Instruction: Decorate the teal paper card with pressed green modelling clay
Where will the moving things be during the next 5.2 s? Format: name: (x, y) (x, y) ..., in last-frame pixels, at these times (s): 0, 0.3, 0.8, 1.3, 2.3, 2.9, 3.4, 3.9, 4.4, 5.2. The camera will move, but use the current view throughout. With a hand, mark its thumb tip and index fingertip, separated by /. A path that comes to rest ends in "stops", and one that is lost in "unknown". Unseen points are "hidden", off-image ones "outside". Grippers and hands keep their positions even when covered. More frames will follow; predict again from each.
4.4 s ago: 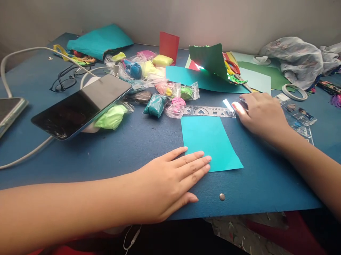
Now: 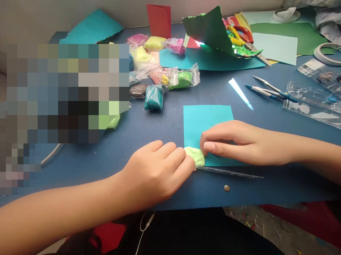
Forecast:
left hand: (186, 162)/(175, 173) (191, 171)/(178, 174) (188, 165)/(178, 168) (189, 170)/(188, 165) (185, 173)/(194, 165) (187, 169)/(197, 163) (185, 165)/(198, 161) (184, 165)/(196, 161) (184, 165)/(199, 159) (186, 163)/(196, 159)
right hand: (200, 148)/(218, 158) (204, 157)/(213, 158) (205, 151)/(211, 157) (211, 150)/(197, 160) unknown

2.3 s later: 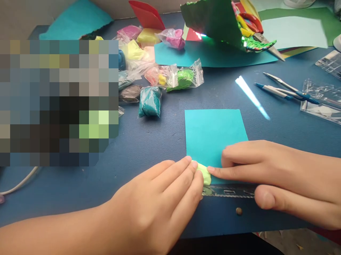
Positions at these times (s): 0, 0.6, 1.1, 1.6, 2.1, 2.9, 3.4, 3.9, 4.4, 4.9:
left hand: (191, 201)/(200, 186) (193, 197)/(205, 185) (190, 191)/(205, 183) (188, 190)/(202, 182) (189, 189)/(206, 180) (191, 186)/(202, 179) (194, 190)/(202, 180) (197, 198)/(196, 193) (192, 199)/(196, 180) (195, 191)/(191, 184)

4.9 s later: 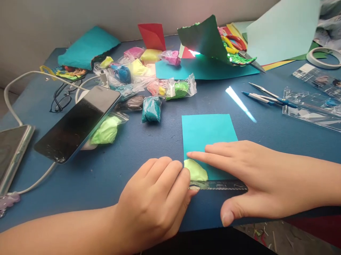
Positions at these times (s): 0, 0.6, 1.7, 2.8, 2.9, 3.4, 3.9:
clear plastic stencil ruler: (200, 186) (202, 185) (204, 184) (211, 212) (211, 213) (213, 218) (213, 214)
left hand: (190, 183)/(187, 179) (190, 181)/(178, 190) (190, 181)/(177, 191) (199, 213)/(184, 211) (199, 212)/(184, 210) (199, 221)/(197, 206) (201, 220)/(196, 201)
right hand: (215, 224)/(187, 163) (226, 219)/(197, 191) (222, 200)/(192, 183) (205, 190)/(205, 173) (204, 189)/(207, 178) (206, 174)/(203, 175) (220, 198)/(204, 184)

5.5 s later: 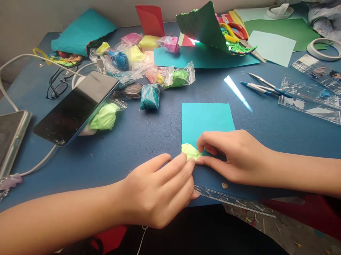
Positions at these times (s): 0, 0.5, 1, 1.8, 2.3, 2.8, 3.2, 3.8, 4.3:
clear plastic stencil ruler: (205, 193) (202, 171) (199, 164) stops
left hand: (195, 192)/(190, 178) (192, 170)/(172, 178) (189, 161)/(171, 167) (190, 161)/(175, 169) (188, 159)/(181, 161) (189, 158)/(182, 161) (190, 158)/(181, 161) (189, 159)/(178, 163) (188, 159)/(177, 165)
right hand: (198, 156)/(203, 156) (199, 137)/(195, 145) (203, 149)/(190, 144) (217, 157)/(180, 151) (242, 143)/(202, 155) (221, 154)/(209, 164) (218, 146)/(212, 162) (227, 154)/(195, 157) (225, 148)/(187, 155)

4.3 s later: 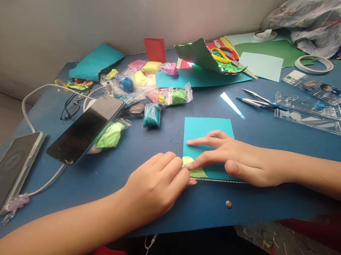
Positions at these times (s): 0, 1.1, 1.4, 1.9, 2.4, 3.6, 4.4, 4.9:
clear plastic stencil ruler: (201, 179) (202, 180) (202, 180) (202, 181) (203, 181) (198, 163) stops
left hand: (190, 177)/(180, 182) (191, 179)/(177, 185) (191, 179)/(176, 185) (191, 179)/(176, 186) (191, 180)/(175, 185) (186, 173)/(187, 163) (191, 172)/(191, 159) (190, 173)/(191, 159)
right hand: (223, 168)/(188, 172) (221, 179)/(191, 173) (225, 171)/(194, 175) (219, 179)/(191, 183) (229, 161)/(199, 181) (216, 171)/(203, 160) (211, 174)/(205, 164) (209, 178)/(205, 163)

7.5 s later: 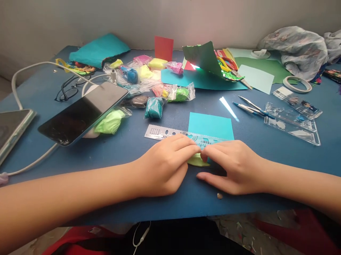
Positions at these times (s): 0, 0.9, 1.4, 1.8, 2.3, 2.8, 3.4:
light green clay lump: (198, 160) (199, 160) (200, 160) (201, 160) (196, 151) (199, 149) (199, 151)
left hand: (186, 156)/(201, 157) (193, 160)/(197, 163) (193, 161)/(197, 163) (194, 163)/(193, 162) (193, 153)/(196, 153) stops
right hand: (200, 169)/(205, 166) (199, 164)/(209, 168) (205, 163)/(212, 168) (205, 168)/(206, 165) (209, 156)/(196, 156) (207, 153)/(206, 155) (203, 153)/(204, 152)

